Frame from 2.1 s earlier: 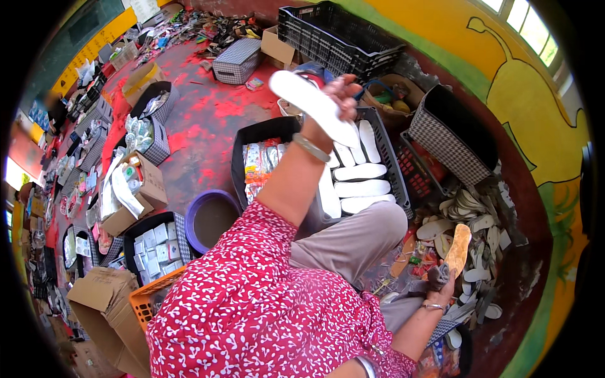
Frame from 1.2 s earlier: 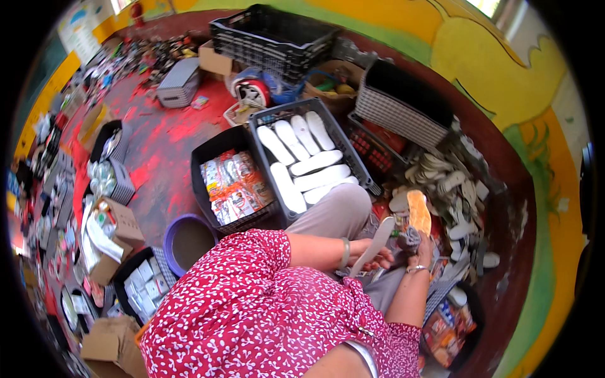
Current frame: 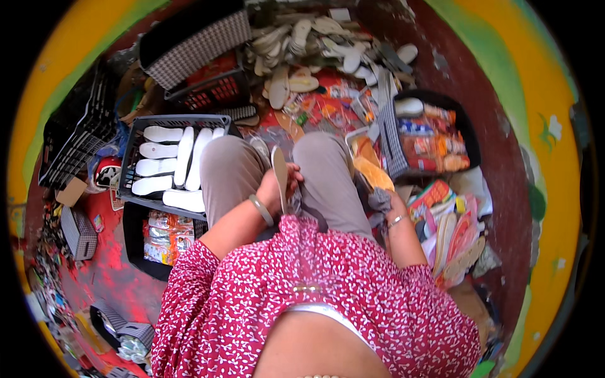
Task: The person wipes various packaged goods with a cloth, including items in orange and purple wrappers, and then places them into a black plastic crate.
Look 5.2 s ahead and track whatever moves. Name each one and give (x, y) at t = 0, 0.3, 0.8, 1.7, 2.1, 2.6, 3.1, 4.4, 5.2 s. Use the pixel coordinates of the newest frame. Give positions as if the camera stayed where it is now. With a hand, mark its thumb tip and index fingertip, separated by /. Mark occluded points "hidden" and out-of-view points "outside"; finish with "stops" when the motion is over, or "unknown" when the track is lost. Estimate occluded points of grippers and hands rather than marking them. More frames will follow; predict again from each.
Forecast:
white insole: (280, 178) (268, 178) (264, 177) (286, 122) (309, 137) (374, 168) (376, 172) (376, 172) hidden
orange insole: (374, 175) (373, 171) (362, 153) (362, 153) (362, 153) (362, 153) (362, 153) (362, 153) hidden
gray cloth: (378, 202) (373, 196) (366, 194) (333, 178) (351, 182) (378, 197) (371, 137) (349, 130) (338, 122)
orange packet of dark red insoles: hidden (336, 111) (336, 111) (336, 111) (336, 111) (336, 111) (336, 111) (332, 115) (302, 87)
clear and orange insole packet: hidden hidden hidden hidden hidden hidden hidden (339, 90) (340, 78)
left hand: (291, 168)/(295, 169) (289, 166)/(292, 169) (286, 164)/(290, 168) (273, 126)/(292, 115) (289, 126)/(302, 125) (253, 114)/(266, 113) (242, 75)/(258, 75) (253, 79)/(264, 81) (271, 79)/(282, 80)
right hand: (383, 186)/(378, 182) (378, 184)/(374, 181) (371, 180)/(367, 179) (332, 147)/(320, 150) (348, 156)/(342, 161) (383, 182)/(380, 182) (365, 124)/(363, 125) (339, 120)/(345, 117) (319, 98)/(315, 99)

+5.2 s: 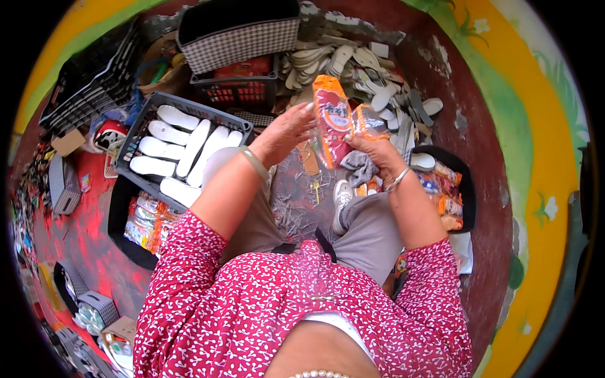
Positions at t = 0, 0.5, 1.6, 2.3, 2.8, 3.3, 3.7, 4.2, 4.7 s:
gray cloth: (358, 167) (350, 174) (304, 100) (315, 95) (349, 124) (329, 103) (352, 106) (290, 105) (285, 123)
orange packet of dark red insoles: (333, 121) (281, 109) (308, 117) (312, 138) (310, 121) (304, 138) (317, 130) (294, 109) (299, 104)
clear and orange insole packet: (371, 123) (353, 132) hidden hidden hidden hidden hidden (354, 118) (354, 118)
left hand: (308, 106)/(315, 108) (267, 92)/(291, 84) (290, 91)/(312, 87) (321, 118)/(325, 102) (315, 115)/(319, 83) (318, 122)/(324, 102) (324, 123)/(332, 110) (279, 96)/(297, 91) (283, 96)/(304, 96)
right hand: (347, 138)/(343, 137) (343, 147)/(337, 152) (319, 95)/(314, 82) (324, 99)/(323, 83) (342, 89)/(328, 88) (327, 101)/(323, 85) (353, 83)/(352, 83) (294, 115)/(289, 96) (294, 130)/(284, 111)

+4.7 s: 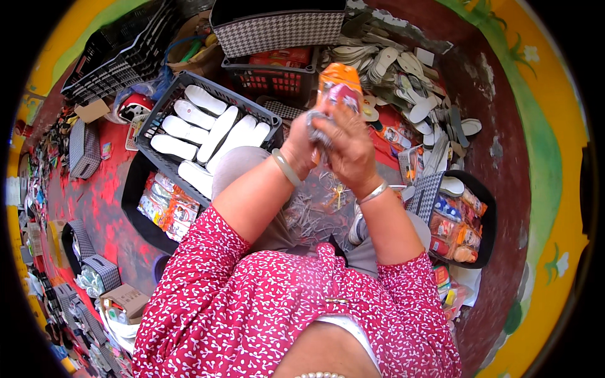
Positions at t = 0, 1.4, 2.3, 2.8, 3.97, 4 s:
gray cloth: (319, 130) (342, 172) (312, 134) (336, 128) (393, 125) (393, 129)
orange packet of dark red insoles: (337, 109) (320, 84) (339, 108) (359, 107) (367, 159) (368, 160)
left hand: (322, 98)/(345, 102) (291, 73)/(314, 66) (321, 98)/(349, 96) (337, 107)/(353, 100) (350, 182)/(384, 142) (351, 186)/(387, 148)
right hand: (327, 139)/(319, 118) (348, 126)/(343, 117) (318, 146)/(312, 120) (352, 117)/(352, 94) (400, 129)/(391, 113) (401, 130)/(392, 116)

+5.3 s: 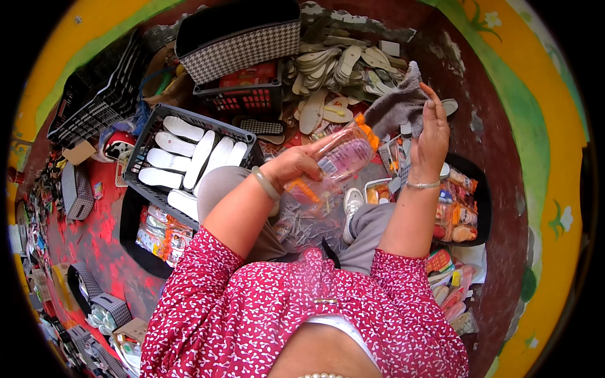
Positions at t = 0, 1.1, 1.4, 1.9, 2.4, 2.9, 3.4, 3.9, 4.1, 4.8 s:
gray cloth: (397, 107) (338, 166) (353, 158) (404, 130) (395, 129) (369, 142) (371, 124) (377, 125) (422, 136) (318, 126)
orange packet of dark red insoles: (336, 159) (311, 162) (313, 165) (319, 133) (327, 153) (329, 162) (338, 158) (338, 158) (323, 145) (308, 108)
left hand: (316, 177)/(350, 132) (312, 179)/(342, 135) (314, 181)/(348, 137) (291, 163)/(322, 99) (290, 173)/(329, 129) (300, 176)/(334, 144) (313, 175)/(346, 146) (311, 177)/(344, 148) (295, 169)/(331, 129) (280, 108)/(309, 105)
right hand: (433, 99)/(424, 87) (350, 125)/(366, 127) (377, 112)/(377, 122) (448, 120)/(416, 100) (413, 111)/(390, 88) (362, 138)/(359, 111) (365, 114)/(369, 109) (376, 110)/(378, 106) (450, 115)/(447, 111) (290, 156)/(284, 130)

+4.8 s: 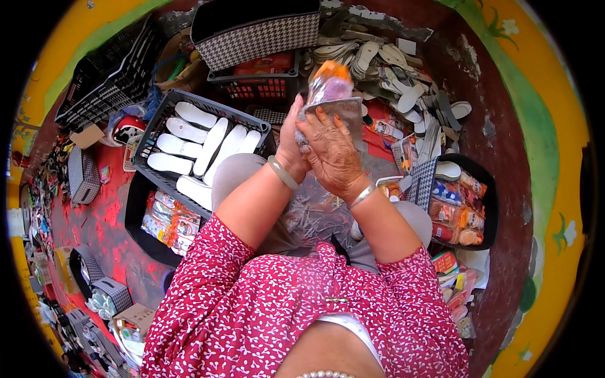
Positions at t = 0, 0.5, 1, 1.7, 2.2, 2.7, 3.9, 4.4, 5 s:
gray cloth: (338, 118) (332, 105) (387, 110) (368, 126) (343, 168) (353, 162) (313, 117) (354, 137) (284, 216)
orange packet of dark red insoles: (328, 99) (333, 121) (328, 110) (339, 118) (337, 101) (320, 102) (319, 86) (339, 130) (285, 109)
left hand: (300, 98)/(329, 96) (314, 102)/(342, 101) (320, 107)/(330, 85) (325, 109)/(341, 93) (297, 88)/(318, 80) (311, 98)/(318, 78) (298, 84)/(313, 66) (335, 115)/(350, 98) (253, 97)/(283, 83)
right hand: (308, 146)/(304, 119) (326, 112)/(329, 87) (415, 92)/(405, 79) (381, 98)/(377, 90) (348, 115)/(339, 110) (363, 113)/(354, 110) (313, 135)/(309, 102) (362, 102)/(365, 75) (301, 221)/(288, 205)

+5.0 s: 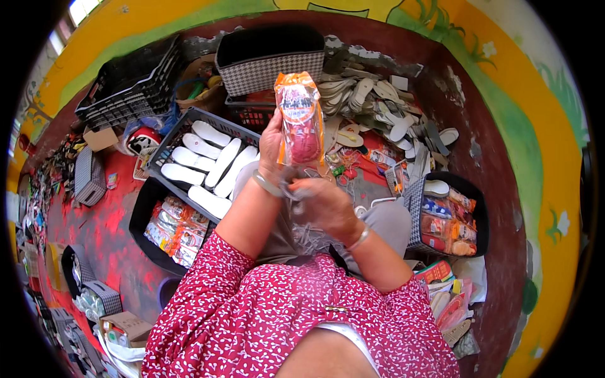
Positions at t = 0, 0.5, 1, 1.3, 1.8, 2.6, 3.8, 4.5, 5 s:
gray cloth: (298, 194) (351, 153) (373, 164) (357, 180) (361, 185) (341, 141) (358, 217) (316, 164) (317, 167)
orange packet of dark red insoles: (300, 120) (327, 154) (321, 180) (319, 174) (336, 180) (328, 170) (392, 156) (448, 210) (438, 208)
left hand: (276, 109)/(300, 100) (324, 162)/(323, 120) (315, 189)/(323, 141) (315, 177)/(324, 134) (335, 186)/(342, 147) (326, 160)/(331, 132) (352, 211)/(360, 187) (299, 146)/(307, 140) (309, 152)/(316, 148)
right hand: (312, 200)/(303, 183) (353, 143)/(361, 108) (396, 130)/(377, 124) (384, 145)/(351, 132) (367, 152)/(372, 141) (345, 130)/(341, 117) (390, 169)/(384, 157) (435, 206)/(435, 205) (429, 206)/(441, 204)

